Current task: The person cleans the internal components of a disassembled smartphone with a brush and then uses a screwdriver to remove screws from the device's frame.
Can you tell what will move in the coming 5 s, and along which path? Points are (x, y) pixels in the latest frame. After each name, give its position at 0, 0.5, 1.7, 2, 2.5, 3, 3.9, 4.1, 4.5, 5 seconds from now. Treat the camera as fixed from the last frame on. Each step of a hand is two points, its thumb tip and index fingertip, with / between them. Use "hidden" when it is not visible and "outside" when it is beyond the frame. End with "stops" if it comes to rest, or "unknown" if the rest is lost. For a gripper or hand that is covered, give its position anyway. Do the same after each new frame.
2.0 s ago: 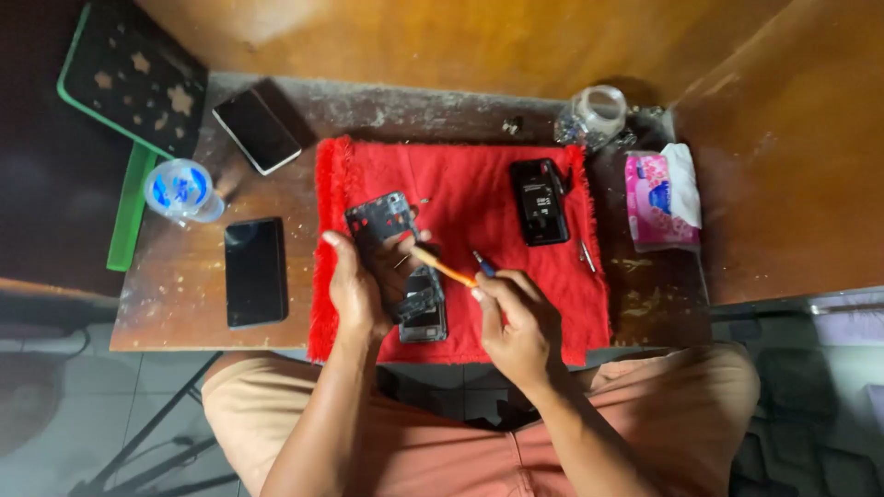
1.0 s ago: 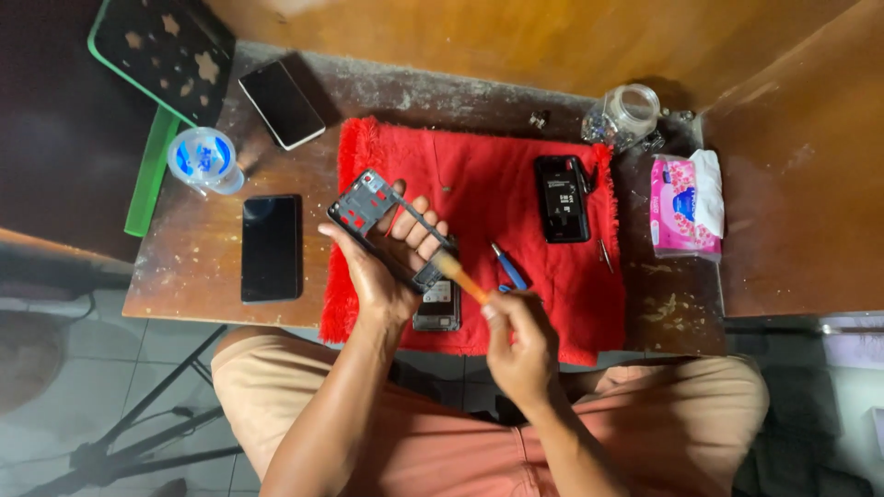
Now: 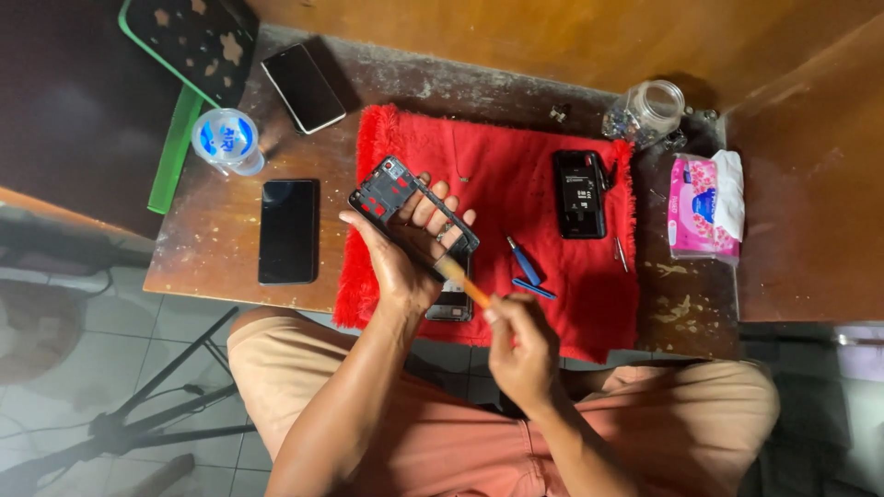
black phone midframe: (413, 218) (455, 232) (410, 226) (399, 215) (446, 203) (404, 154) stops
orange toothbrush: (481, 298) (452, 261) (451, 302) (526, 271) (527, 224) (494, 178) (531, 210) (502, 274) (480, 307) (485, 298)
phone body with exposed circuit board: (452, 283) (452, 283) (452, 283) (452, 283) (452, 283) (452, 283) (428, 236) (411, 224) stops
left hand: (338, 217)/(428, 178) (388, 222)/(485, 218) (330, 228)/(427, 196) (319, 208)/(399, 184) (417, 200)/(417, 193) (442, 248)/(410, 244) (408, 209)/(416, 200) (387, 206)/(419, 191) (375, 203)/(410, 183) (381, 204)/(398, 178)
right hand: (492, 310)/(488, 305) (470, 276)/(465, 265) (471, 315)/(464, 302) (504, 296)/(507, 289) (491, 232)/(490, 231) (470, 197)/(469, 199) (496, 231)/(505, 218) (506, 288)/(502, 277) (485, 316)/(485, 307) (491, 309)/(489, 303)

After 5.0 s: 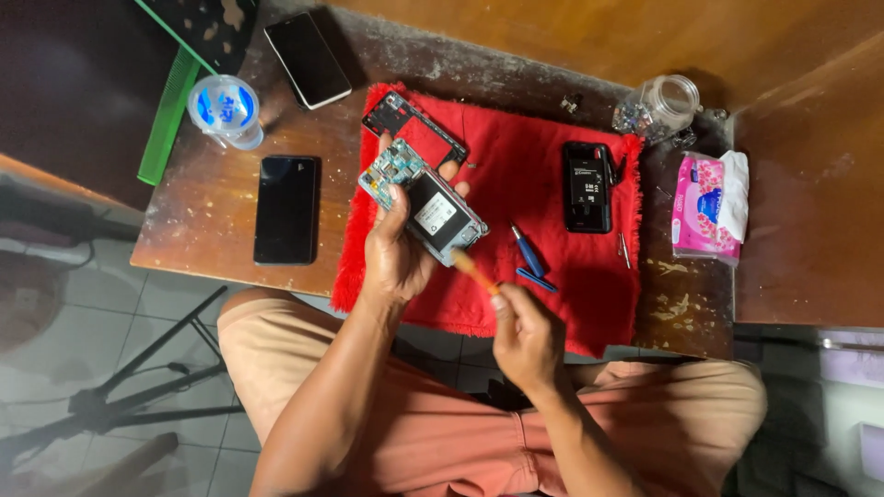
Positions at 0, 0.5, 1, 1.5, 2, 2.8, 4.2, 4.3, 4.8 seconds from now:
orange toothbrush: (490, 287) (484, 295) (542, 189) (512, 147) (543, 203) (502, 263) (542, 249) (539, 240) (527, 272)
phone body with exposed circuit board: (424, 203) (421, 197) (427, 220) (443, 213) stops
tiny phone component with thin wire: (471, 164) (471, 164) (471, 164) (487, 168) (491, 228) (471, 214) (491, 225) (501, 235) (498, 238)
left hand: (395, 181)/(415, 156) (391, 176)/(409, 152) (436, 203)/(429, 196) (467, 214)/(417, 173) (489, 232)/(490, 221) (472, 217)/(478, 215) (480, 226)/(484, 223) (491, 234)/(493, 230) (508, 240)/(513, 239)
right hand: (495, 299)/(494, 293) (493, 300)/(492, 294) (517, 203)/(522, 200) (484, 172)/(490, 167) (488, 227)/(487, 225) (507, 275)/(503, 272) (510, 259)/(519, 248) (507, 247)/(516, 234) (513, 249)/(512, 249)

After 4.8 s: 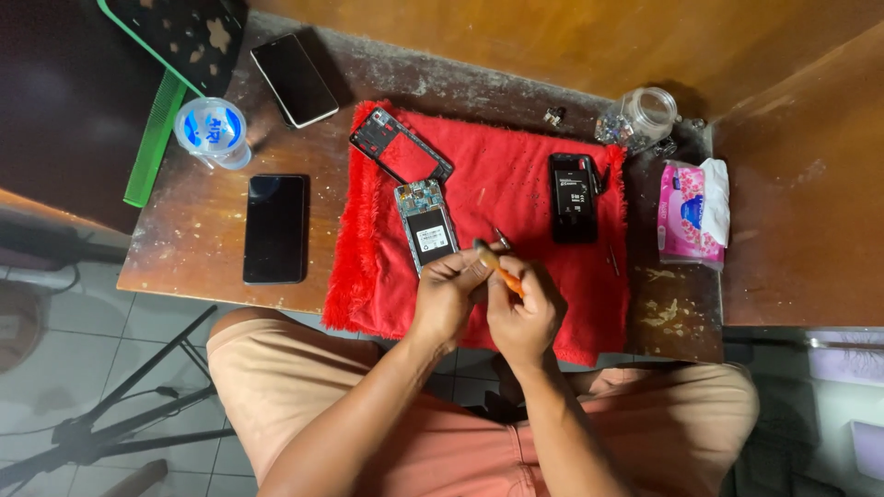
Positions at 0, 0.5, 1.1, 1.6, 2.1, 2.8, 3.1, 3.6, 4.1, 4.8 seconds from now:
orange toothbrush: (514, 284) (504, 273) (510, 274) (504, 280) (571, 261) (581, 293) stops
phone body with exposed circuit board: (427, 224) (427, 224) (427, 224) (427, 224) (427, 224) (427, 224) (427, 224) (427, 224) (430, 223) (447, 222)
tiny phone component with thin wire: (483, 253) (466, 237) (467, 238) (468, 234) (460, 235) (490, 265) (475, 263) (442, 277) stops
left hand: (494, 254)/(499, 252) (469, 239)/(479, 236) (461, 243)/(472, 235) (463, 243)/(473, 230) (456, 239)/(463, 234) (485, 266)/(476, 248) (476, 271)/(460, 249) (407, 244)/(393, 230) (436, 249)/(420, 230) (442, 254)/(430, 220)
right hand: (500, 262)/(498, 262) (501, 278)/(506, 285) (506, 278)/(508, 279) (500, 288)/(505, 288) (565, 271)/(573, 263) (500, 275)/(500, 256) (479, 272)/(480, 260) (444, 271)/(444, 266) (442, 269)/(436, 273) (450, 269)/(451, 268)

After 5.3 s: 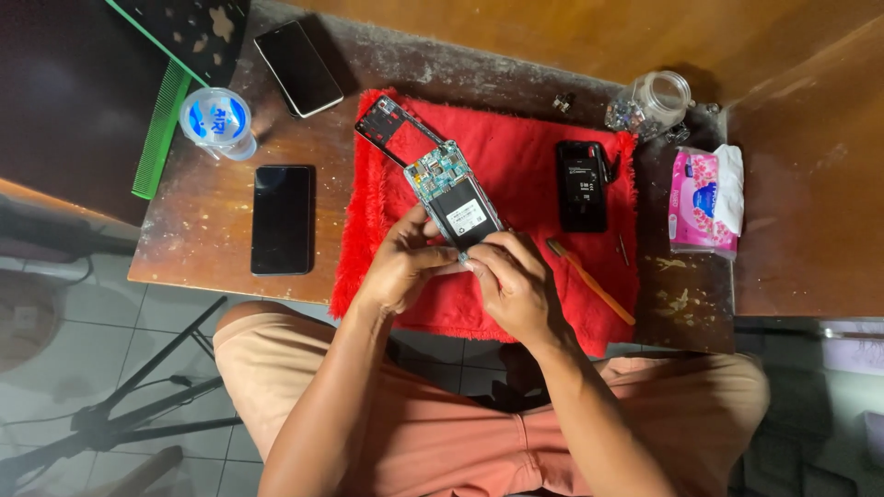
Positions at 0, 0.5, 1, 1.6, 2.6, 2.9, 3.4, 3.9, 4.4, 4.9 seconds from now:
phone body with exposed circuit board: (456, 202) (451, 200) (446, 196) (442, 190) stops
left hand: (463, 254)/(455, 204) (464, 243)/(454, 196) (462, 243)/(449, 195) (461, 238)/(441, 190) (477, 258)/(443, 191) (475, 260)/(443, 193) (478, 261)/(447, 192) (474, 264)/(444, 196) stops
right hand: (473, 256)/(469, 257) (472, 259)/(466, 260) (468, 257)/(462, 250) (468, 254)/(487, 245) (485, 250)/(477, 251) (482, 256)/(476, 259) (483, 255)/(479, 256) stops

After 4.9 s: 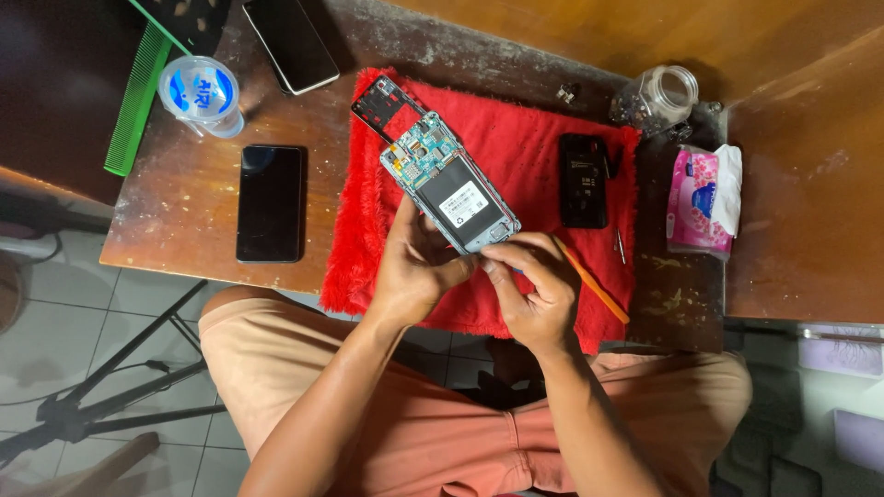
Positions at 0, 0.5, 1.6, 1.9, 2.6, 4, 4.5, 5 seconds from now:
phone body with exposed circuit board: (450, 184) (449, 185) (479, 203) (483, 214) (493, 229) (499, 272) (502, 285) (500, 295)
left hand: (480, 267)/(450, 188) (483, 265)/(450, 190) (479, 286)/(432, 178) (478, 295)/(447, 183) (465, 304)/(470, 204) (459, 333)/(495, 260) (457, 338)/(496, 243) (453, 343)/(501, 252)
right hand: (487, 252)/(486, 250) (511, 255)/(514, 252) (462, 229)/(466, 223) (483, 207)/(479, 182) (473, 216)/(455, 208) (493, 238)/(471, 243) (499, 244)/(489, 266) (500, 255)/(488, 268)

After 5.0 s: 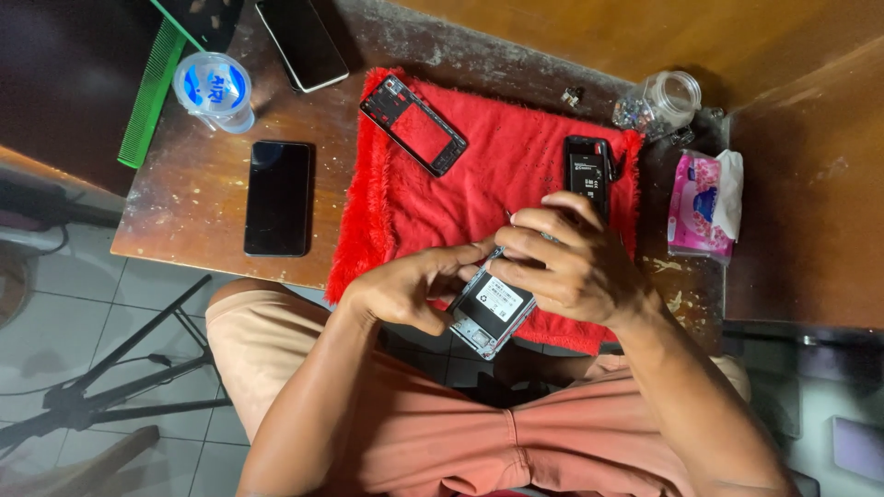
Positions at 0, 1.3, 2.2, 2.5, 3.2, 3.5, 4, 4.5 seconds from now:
phone body with exposed circuit board: (506, 289) (501, 279) (503, 281) (501, 280) (502, 267) (501, 232) stops
left hand: (458, 336)/(506, 247) (453, 329)/(494, 231) (454, 330)/(497, 230) (450, 327)/(492, 230) (460, 303)/(498, 219) (476, 287)/(492, 203) (485, 278)/(499, 208) (487, 282)/(506, 221)
right hand: (506, 249)/(494, 262) (505, 299)/(448, 303) (510, 289)/(464, 289) (508, 295)/(459, 298) (503, 285)/(460, 289) (537, 239)/(532, 215) (467, 234)/(524, 169) (473, 234)/(516, 176)

